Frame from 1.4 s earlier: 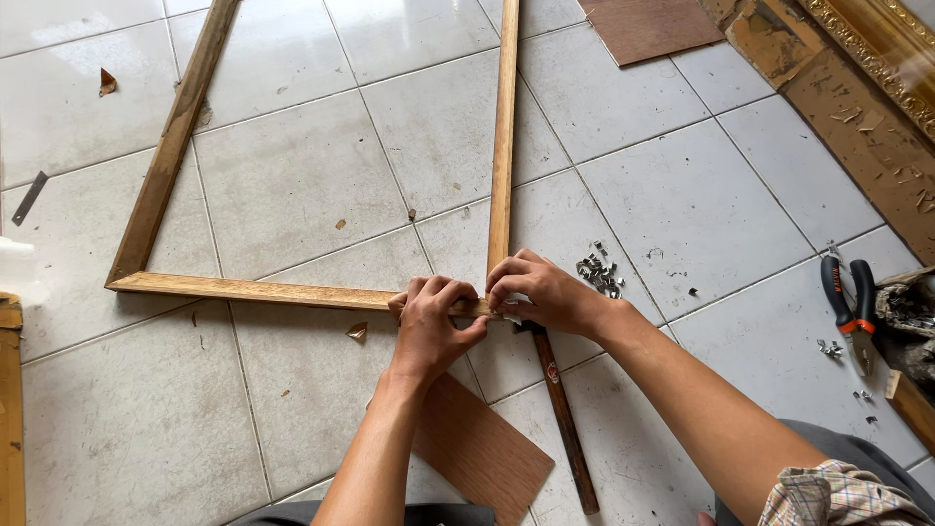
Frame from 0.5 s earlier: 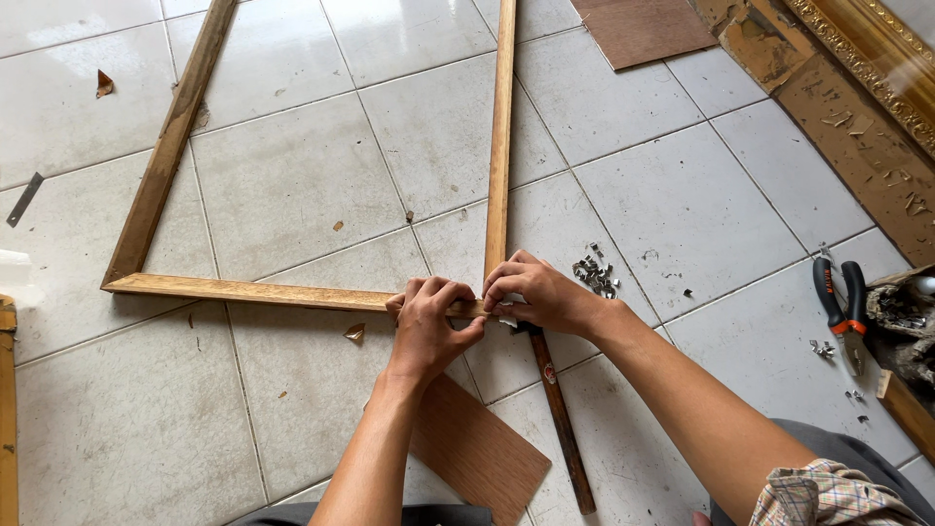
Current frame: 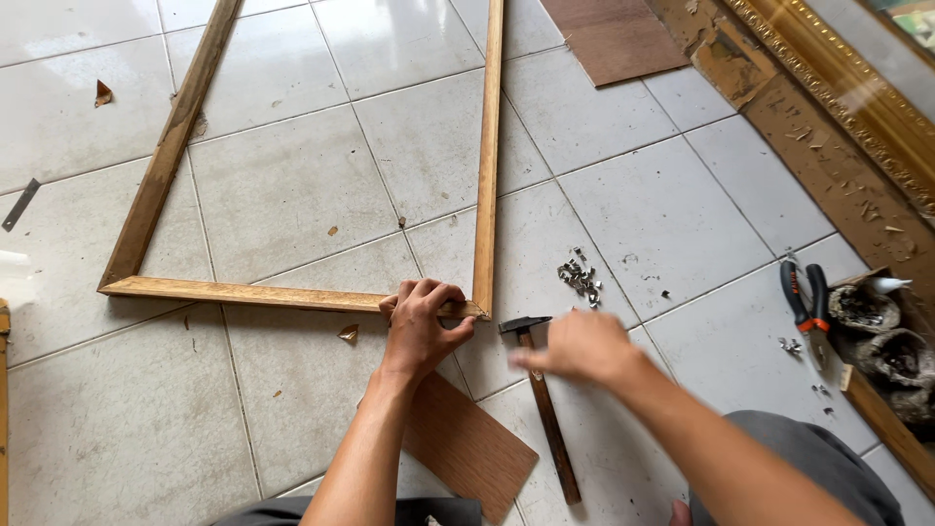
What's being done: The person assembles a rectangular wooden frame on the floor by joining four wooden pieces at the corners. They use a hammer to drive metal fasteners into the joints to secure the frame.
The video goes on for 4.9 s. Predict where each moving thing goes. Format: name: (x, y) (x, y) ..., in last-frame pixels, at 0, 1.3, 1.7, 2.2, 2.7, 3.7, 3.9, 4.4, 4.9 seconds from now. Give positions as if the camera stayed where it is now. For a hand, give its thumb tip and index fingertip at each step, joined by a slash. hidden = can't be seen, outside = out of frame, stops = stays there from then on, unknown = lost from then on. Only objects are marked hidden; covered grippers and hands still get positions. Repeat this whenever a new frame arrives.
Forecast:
rectangular wooden frame: (336, 131) (332, 125) (332, 127) (331, 125) (333, 125) (339, 127) (330, 109) (288, 141) (301, 133)
hammer with wooden handle: (546, 406) (529, 366) (537, 351) (529, 354) (527, 369) (565, 420) stops
left hand: (471, 322)/(461, 304) (471, 323)/(462, 306) (470, 322)/(463, 305) (469, 320)/(463, 303) (469, 320)/(461, 303) (483, 325)/(465, 283) (417, 334)/(414, 293) (366, 318)/(384, 280) (268, 311)/(277, 284)
right hand: (511, 353)/(568, 364) (518, 360)/(496, 319) (528, 349)/(516, 306) (516, 351)/(500, 303) (518, 354)/(494, 315) (467, 229)/(469, 222) (462, 223)/(461, 203) (476, 214)/(477, 157) (460, 199)/(462, 176)

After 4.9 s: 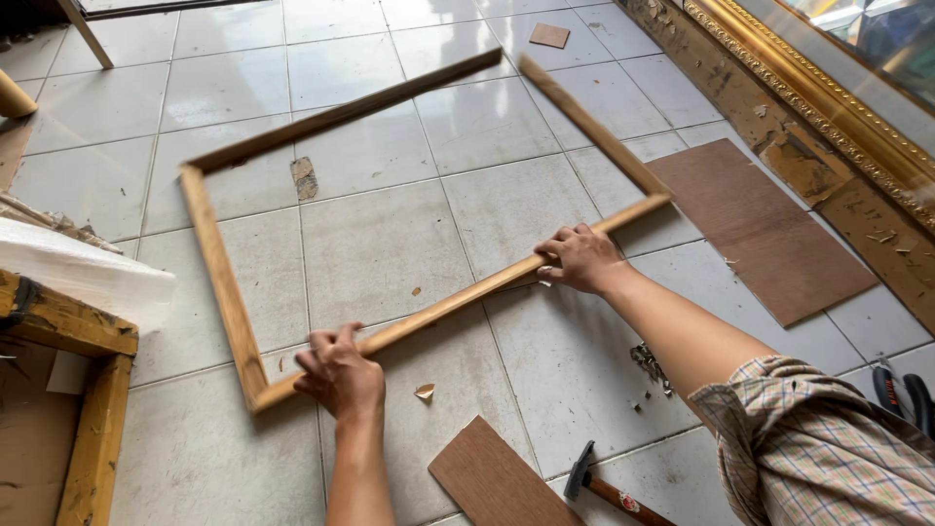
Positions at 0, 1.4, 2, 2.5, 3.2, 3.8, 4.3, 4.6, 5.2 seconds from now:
rectangular wooden frame: (402, 205) (374, 180) (400, 196) (395, 204) (389, 225) (378, 217) (377, 223) (381, 228) (384, 231)
small plywood board: (497, 479) (497, 479) (497, 479) (497, 479) (497, 479) (529, 479) (571, 410) (573, 411) (568, 402)
left hand: (350, 362)/(360, 337) (469, 322)/(442, 294) (448, 354)/(444, 330) (517, 376)/(492, 347) (537, 401)/(539, 344) (518, 395)/(527, 354) (527, 407)/(536, 372) (530, 418)/(540, 378) (526, 417)/(515, 383)
right hand: (535, 273)/(537, 251) (511, 279)/(509, 275) (524, 316)/(537, 285) (545, 324)/(566, 338) (554, 361)/(559, 379) (513, 498)/(535, 402) (557, 451)/(567, 360) (565, 451)/(564, 370) (557, 393)/(555, 356)

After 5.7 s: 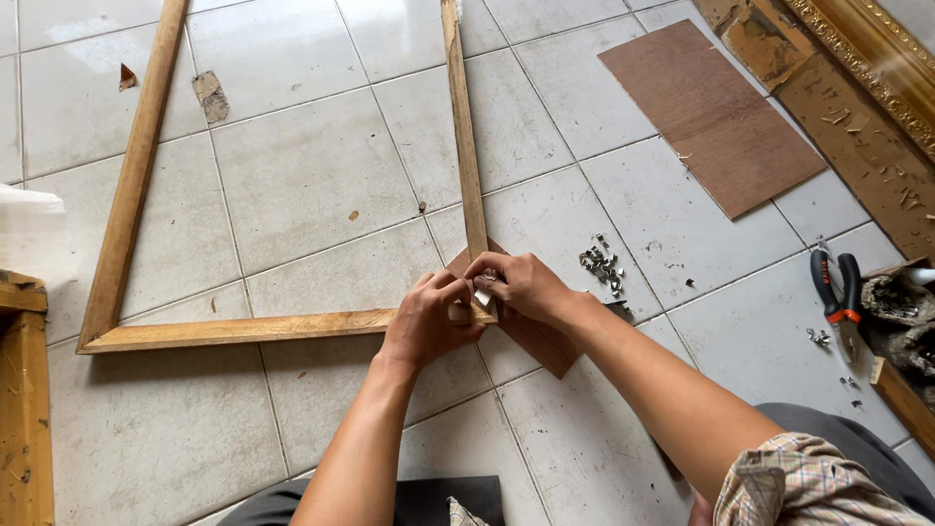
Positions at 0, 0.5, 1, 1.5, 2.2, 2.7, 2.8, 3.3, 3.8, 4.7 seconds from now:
small metal fastener: hidden hidden hidden hidden hidden hidden hidden hidden (590, 297) (491, 311)
left hand: (478, 325)/(464, 306) (488, 329)/(470, 305) (484, 332)/(487, 292) (480, 329)/(493, 293) (480, 330)/(490, 297) stops
right hand: (477, 279)/(469, 280) (475, 275)/(468, 278) (480, 267)/(472, 275) (484, 264)/(472, 265) (484, 267)/(470, 272) (488, 268)/(472, 265) (490, 269)/(473, 261) (597, 292)/(593, 279) (593, 305)/(587, 301) (496, 314)/(486, 307)

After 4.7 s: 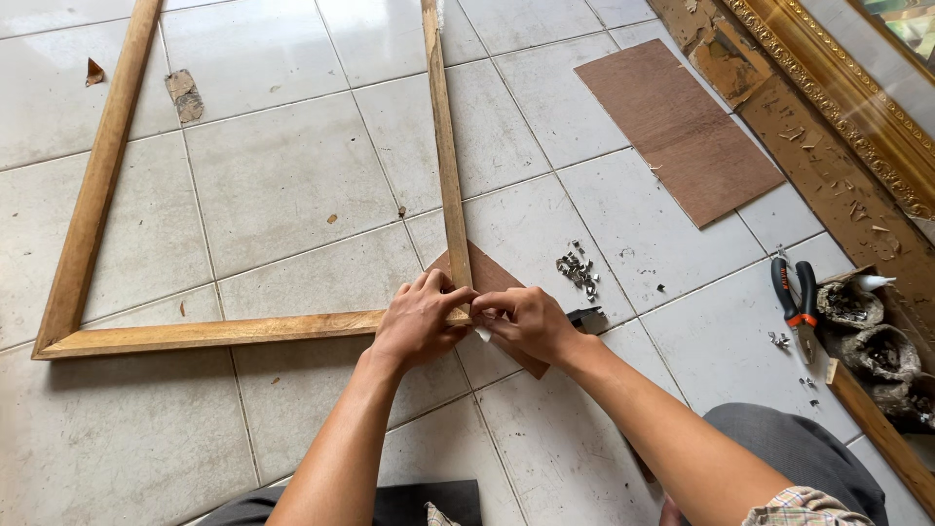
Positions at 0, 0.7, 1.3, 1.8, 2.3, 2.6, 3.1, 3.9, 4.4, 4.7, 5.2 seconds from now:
right hand: (478, 316)/(467, 309) (477, 314)/(468, 310) (478, 316)/(467, 308) (483, 316)/(470, 315) (483, 305)/(476, 298) (481, 310)/(466, 310) (485, 309)/(466, 274) (488, 310)/(469, 275) (475, 315)/(471, 307) (477, 318)/(472, 316) (488, 310)/(485, 304)

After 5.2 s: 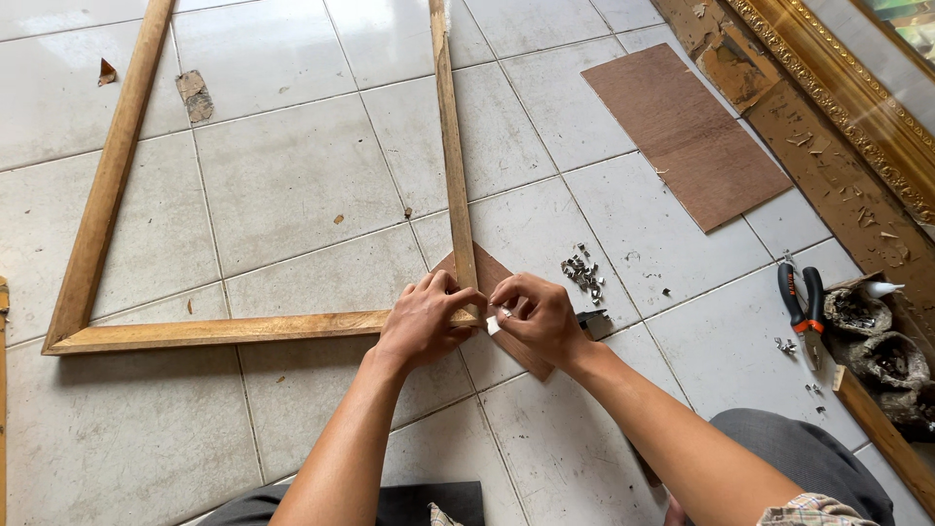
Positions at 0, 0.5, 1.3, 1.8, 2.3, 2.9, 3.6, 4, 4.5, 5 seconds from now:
right hand: (494, 312)/(491, 306) (490, 312)/(475, 318) (487, 314)/(472, 277) (491, 308)/(483, 276) (484, 319)/(482, 325) (489, 316)/(481, 316) (490, 312)/(472, 282) stops

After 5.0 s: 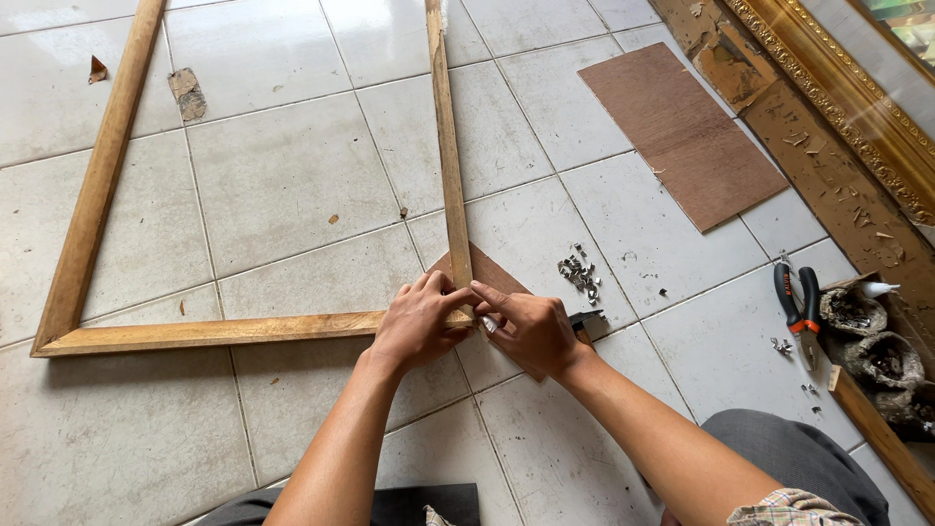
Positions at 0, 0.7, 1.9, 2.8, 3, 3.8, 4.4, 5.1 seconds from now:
hammer with wooden handle: (584, 323) (586, 388) (536, 375) (527, 373) (526, 368) (525, 373) (553, 382) (528, 386)
left hand: (466, 333)/(471, 306) (468, 334)/(476, 309) (465, 334)/(478, 298) (467, 331)/(474, 297) (467, 332)/(474, 296) (469, 328)/(479, 299) (469, 330)/(479, 301) (460, 316)/(448, 283)
right hand: (488, 317)/(471, 281) (557, 364)/(571, 353) (513, 360)/(499, 307) (511, 369)/(508, 319) (509, 366)/(506, 311) (511, 374)/(493, 318) (531, 354)/(536, 378) (567, 265)/(566, 258)

